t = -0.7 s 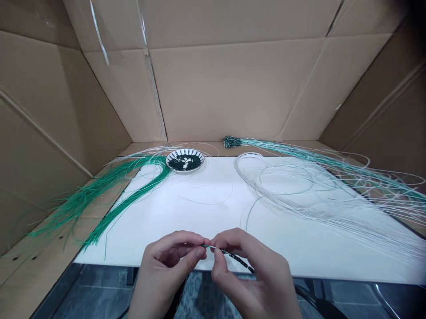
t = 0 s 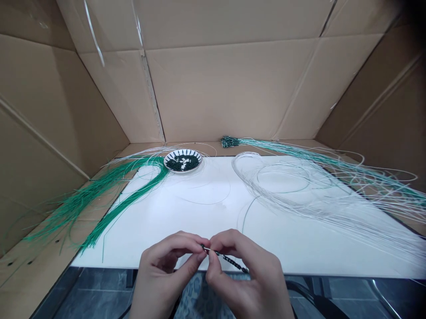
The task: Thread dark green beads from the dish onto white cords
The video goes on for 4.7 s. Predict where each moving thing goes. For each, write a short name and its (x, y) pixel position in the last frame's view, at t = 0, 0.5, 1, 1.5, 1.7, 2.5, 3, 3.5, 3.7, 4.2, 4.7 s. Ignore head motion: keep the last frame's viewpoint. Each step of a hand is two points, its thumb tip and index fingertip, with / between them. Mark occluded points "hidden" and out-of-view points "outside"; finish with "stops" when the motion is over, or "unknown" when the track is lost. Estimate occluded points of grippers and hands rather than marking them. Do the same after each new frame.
cord strung with dark green beads: (228, 259) (226, 258) (226, 260) (228, 262) (227, 252) (188, 230) (170, 219) (179, 222) (180, 223) (181, 232) (186, 246)
left hand: (209, 249)/(203, 255) (209, 249)/(197, 254) (208, 250)/(197, 257) (202, 249)/(200, 244) (202, 247)/(206, 254) unknown
right hand: (218, 256)/(211, 259) (217, 256)/(212, 261) (217, 259)/(210, 261) (216, 257)/(207, 262) (208, 250)/(203, 253) unknown

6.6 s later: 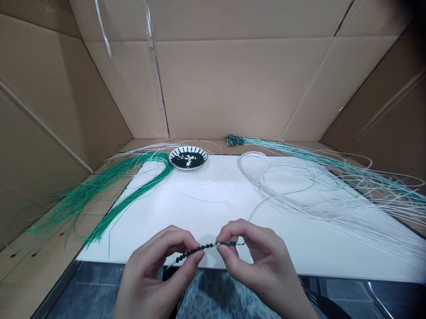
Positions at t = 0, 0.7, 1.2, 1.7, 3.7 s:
left hand: (198, 248)/(200, 256) (199, 255)/(207, 259) (194, 263)/(196, 262) (192, 248)/(197, 249) unknown
right hand: (217, 248)/(216, 249) (217, 245)/(217, 246) (219, 240)/(223, 241) (216, 258)/(212, 238) (249, 282)/(220, 268)

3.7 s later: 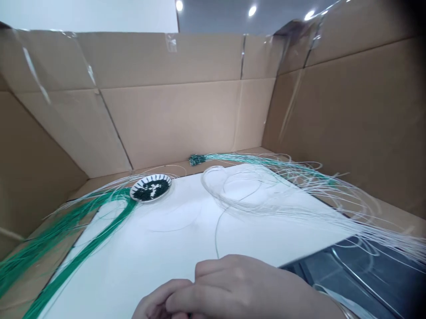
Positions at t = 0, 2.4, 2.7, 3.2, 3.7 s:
cord strung with dark green beads: hidden (256, 140) (229, 145) hidden hidden
right hand: (191, 318)/(159, 317) (311, 115)/(298, 139) (285, 128)/(280, 138) (260, 187)/(255, 184) (248, 220)/(240, 198)

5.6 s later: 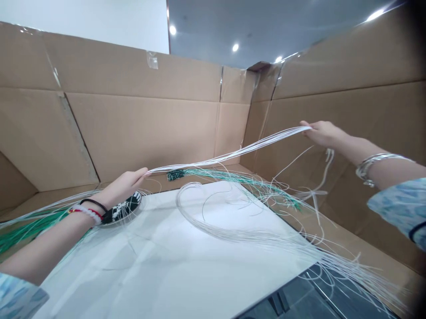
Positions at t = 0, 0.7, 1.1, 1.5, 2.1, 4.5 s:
thin bunch of white cords: (226, 157) (215, 174) (207, 139) (251, 124) (260, 168) (254, 213)
left hand: (151, 175)/(142, 184) (151, 164)/(135, 181) (155, 128)/(151, 139) (178, 110)/(182, 124) (203, 137)/(203, 147) (197, 175)/(200, 176)
right hand: (299, 136)/(300, 135) (284, 136)/(285, 137) (286, 96)/(284, 101) (382, 53)/(362, 66) (349, 119)/(376, 136) (344, 238)/(340, 250)

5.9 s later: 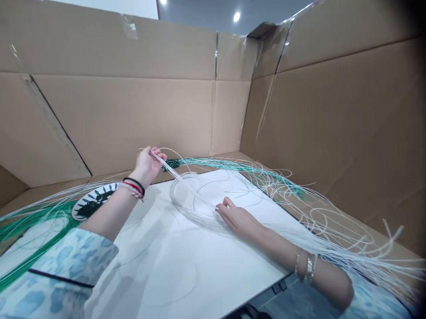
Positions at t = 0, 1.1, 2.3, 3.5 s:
thin bunch of white cords: (190, 189) (130, 124) hidden hidden
left hand: (149, 141)/(154, 141) (113, 77)/(117, 82) unknown
right hand: (217, 219)/(217, 213) (215, 221)/(213, 211) (300, 269)/(268, 224) (310, 255)/(285, 222)

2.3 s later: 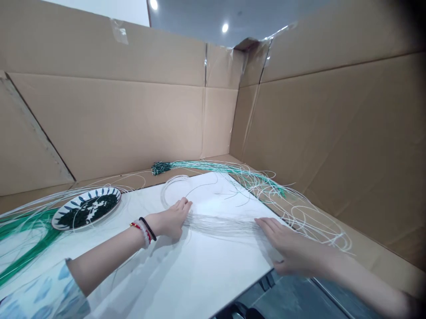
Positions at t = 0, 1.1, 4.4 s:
large bundle of white cords: (230, 227) (230, 227) outside
right hand: (283, 264)/(255, 223) (291, 249)/(270, 220) unknown

